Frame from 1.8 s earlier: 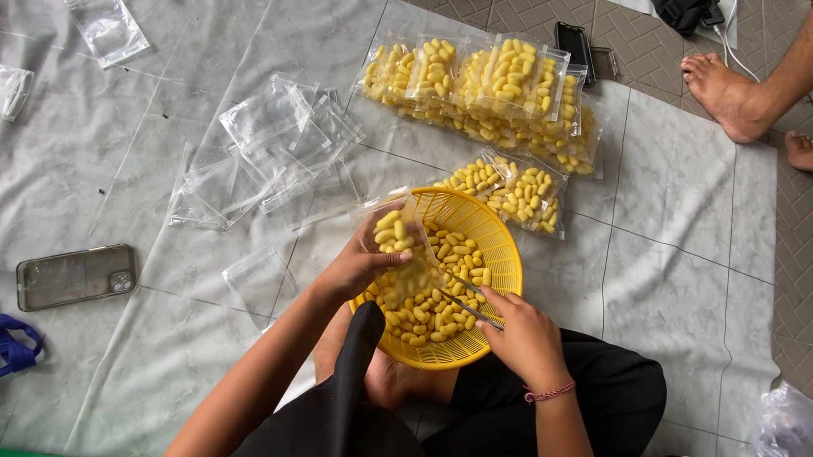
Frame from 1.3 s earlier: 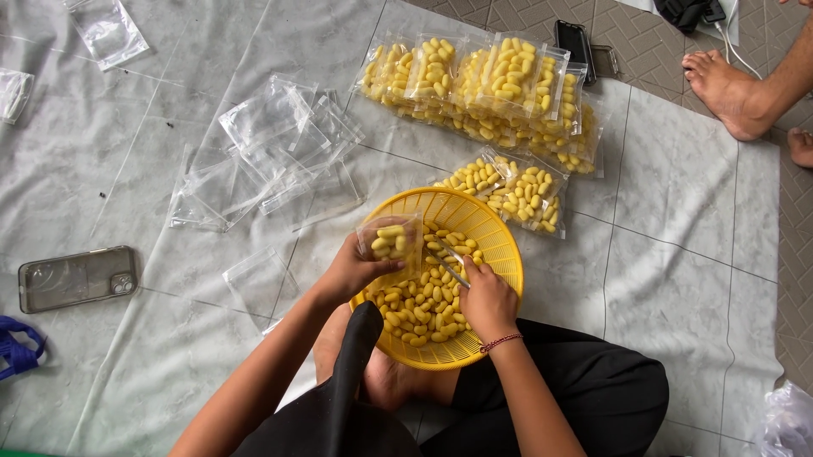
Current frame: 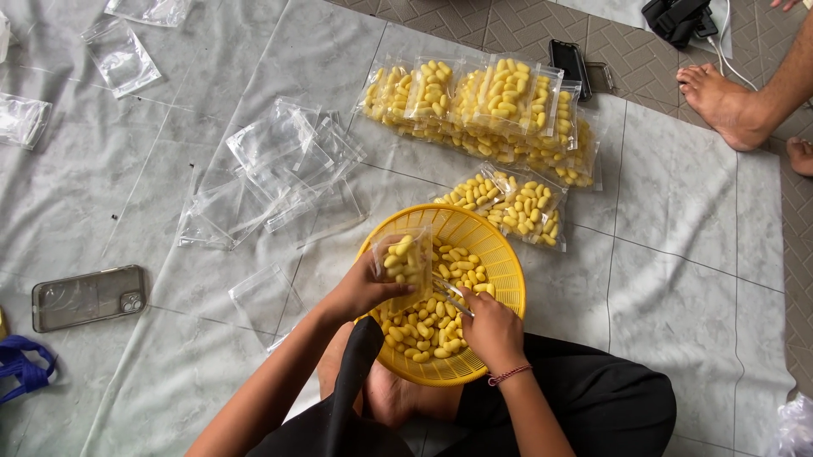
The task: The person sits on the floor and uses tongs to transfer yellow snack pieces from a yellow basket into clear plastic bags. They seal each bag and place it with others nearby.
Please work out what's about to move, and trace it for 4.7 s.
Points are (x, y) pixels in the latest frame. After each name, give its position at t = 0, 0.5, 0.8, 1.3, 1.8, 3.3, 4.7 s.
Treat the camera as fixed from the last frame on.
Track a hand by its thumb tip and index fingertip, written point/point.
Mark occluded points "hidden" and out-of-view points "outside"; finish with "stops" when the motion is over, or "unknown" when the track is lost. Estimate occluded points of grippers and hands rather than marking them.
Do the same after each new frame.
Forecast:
metal tongs: (453, 297) (507, 277) (511, 282) (493, 298) (490, 304) (509, 271) (513, 270)
clear bag of yellow snacks: (403, 264) (415, 270) (413, 270) (408, 267) (394, 258) (433, 299) (438, 295)
left hand: (415, 291)/(413, 243) (420, 305)/(427, 263) (405, 293)/(423, 250) (413, 293)/(421, 253) (406, 265)/(418, 243) (450, 283)/(448, 276) (458, 298)/(450, 280)
right hand: (467, 316)/(461, 286) (503, 308)/(517, 268) (505, 314)/(521, 272) (493, 325)/(506, 287) (491, 329)/(504, 292) (456, 286)/(482, 283) (458, 282)/(487, 281)

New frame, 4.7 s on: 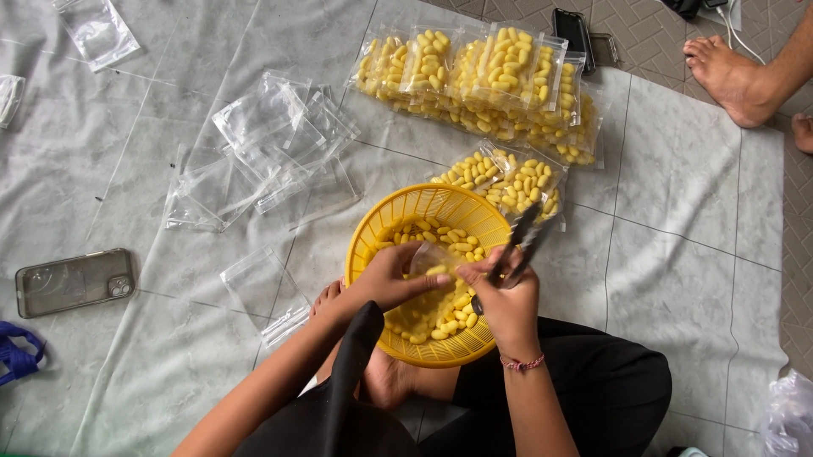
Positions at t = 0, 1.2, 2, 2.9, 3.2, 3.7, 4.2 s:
metal tongs: (512, 254) (501, 257) (504, 255) (538, 258) (594, 210) (525, 196) (520, 217)
clear bag of yellow snacks: (434, 279) (442, 269) (443, 267) (471, 231) (547, 196) (564, 196) (564, 196)
yellow plastic basket: (431, 275) (431, 275) (431, 275) (431, 275) (431, 275) (455, 298) (466, 304)
left hand: (455, 283)/(447, 264) (460, 301)/(451, 288) (448, 283)/(441, 283) (437, 275)/(437, 252) (347, 198)/(344, 187) (384, 258)/(390, 221) (398, 255)/(397, 239)
right hand: (455, 266)/(485, 265) (443, 280)/(463, 253) (450, 274)/(470, 253) (486, 264)/(503, 252) (553, 219)/(572, 211) (523, 208)/(529, 207) (529, 232)/(534, 227)

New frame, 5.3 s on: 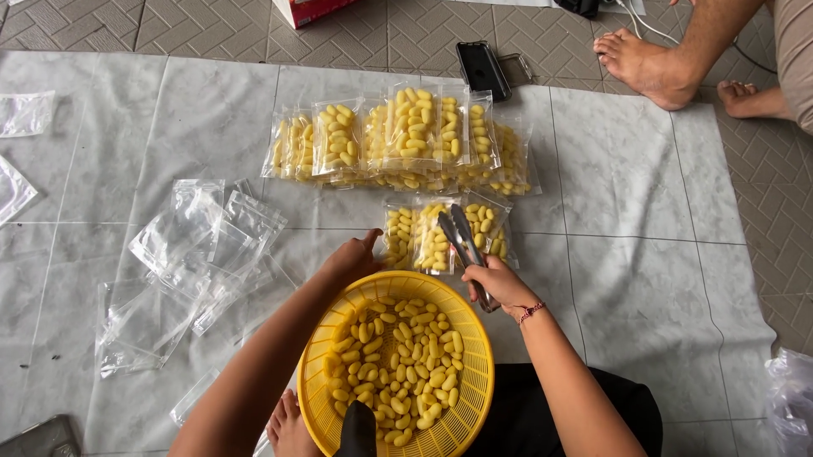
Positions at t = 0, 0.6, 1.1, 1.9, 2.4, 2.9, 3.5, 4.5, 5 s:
metal tongs: (467, 254) (508, 215) (518, 226) (547, 294) (546, 293) (472, 318) (455, 324) (423, 335) (416, 323)
clear bag of yellow snacks: (484, 228) (482, 225) (485, 233) (468, 261) stops
clear zip bag: (207, 404) (207, 404) (207, 404) (207, 404) (233, 382) (386, 341) (396, 368) (361, 345) (358, 345)
clear bag of yellow snacks: (434, 235) (438, 226) (442, 234) (430, 253) stops
left hand: (386, 269)/(379, 235) (401, 268)/(403, 210) (407, 273)/(400, 212) (310, 301)/(275, 273) (239, 366)/(212, 367) (389, 313)/(380, 301) (435, 369)/(412, 315) (395, 331)/(368, 303) (395, 330)/(368, 303)
right hand: (461, 275)/(466, 283) (483, 246)/(504, 232) (494, 247)/(512, 235) (528, 308)/(536, 311) (528, 306)/(534, 311) (442, 331)/(447, 335) (458, 327)/(456, 308) (422, 350)/(430, 319) (420, 355)/(430, 322)

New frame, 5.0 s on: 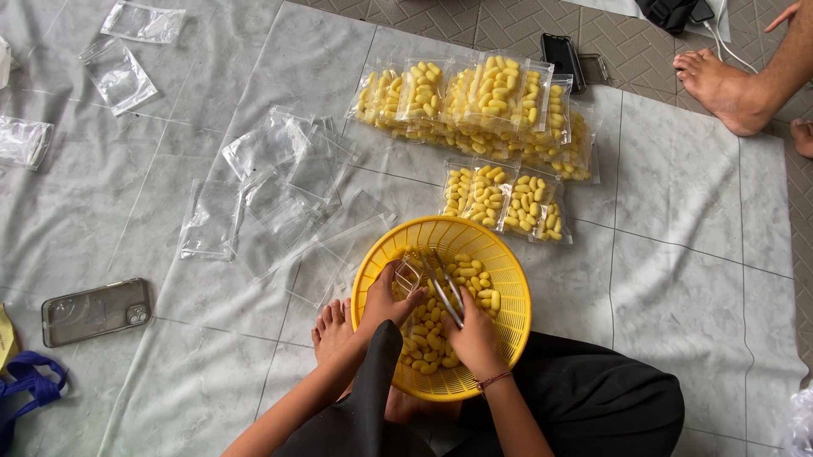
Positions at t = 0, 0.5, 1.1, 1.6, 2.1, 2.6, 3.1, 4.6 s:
right hand: (446, 319)/(459, 291) (444, 316)/(459, 290) (445, 303)/(454, 279) (461, 321)/(446, 301) (460, 307)/(469, 284) (451, 313)/(450, 288) stops

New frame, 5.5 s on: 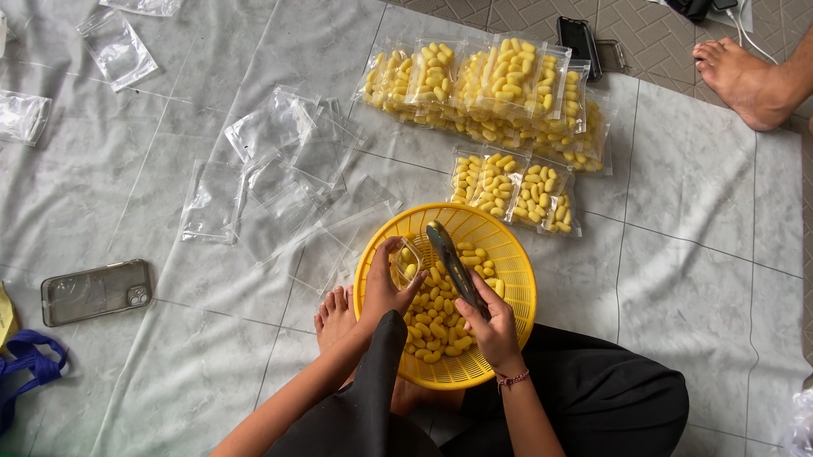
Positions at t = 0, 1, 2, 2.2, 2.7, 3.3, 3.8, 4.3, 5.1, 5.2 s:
metal tongs: (457, 269) (483, 297) (466, 264) (466, 274) (476, 257) (467, 262) (462, 281) (458, 276) (456, 286) (465, 283)
clear zip bag: (405, 264) (430, 279) (413, 267) (417, 267) (419, 268) (418, 267) (416, 265) (416, 270) stops
left hand: (425, 273)/(399, 237) (399, 317)/(352, 282) (434, 282)/(411, 235) stops
right hand: (458, 303)/(465, 273) (507, 324)/(493, 279) (473, 284)/(471, 259) (475, 301)/(471, 272) (476, 287)/(484, 262) (475, 289)/(474, 263) (459, 296)/(468, 266) (461, 306)/(461, 270) (464, 313)/(458, 276) (471, 310)/(468, 274)

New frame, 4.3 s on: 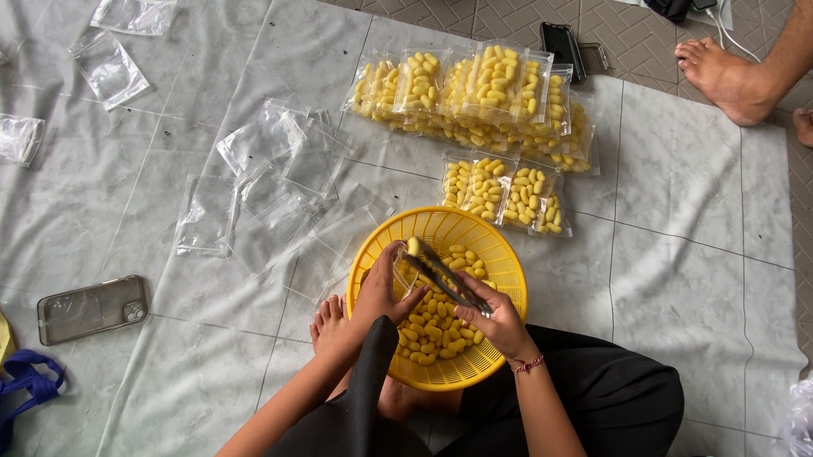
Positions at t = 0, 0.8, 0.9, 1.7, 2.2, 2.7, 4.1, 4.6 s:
metal tongs: (448, 278) (447, 288) (455, 285) (441, 286) (447, 298) (457, 306) (440, 279) (446, 286)
clear zip bag: (406, 273) (409, 279) (407, 277) (404, 279) (399, 280) (422, 302) (395, 273) (408, 276)
left hand: (429, 284)/(401, 239) (428, 289)/(403, 244) (429, 289)/(402, 242) (369, 317)/(344, 294) (403, 294)/(394, 254) (436, 321)/(427, 276) (417, 275)/(386, 245) (427, 294)/(402, 253)
right hand: (452, 307)/(451, 272) (456, 314)/(448, 277) (462, 311)/(458, 276) (448, 310)/(450, 273) (458, 321)/(461, 285) (471, 334)/(470, 278) (437, 295)/(446, 268) (444, 313)/(447, 281)

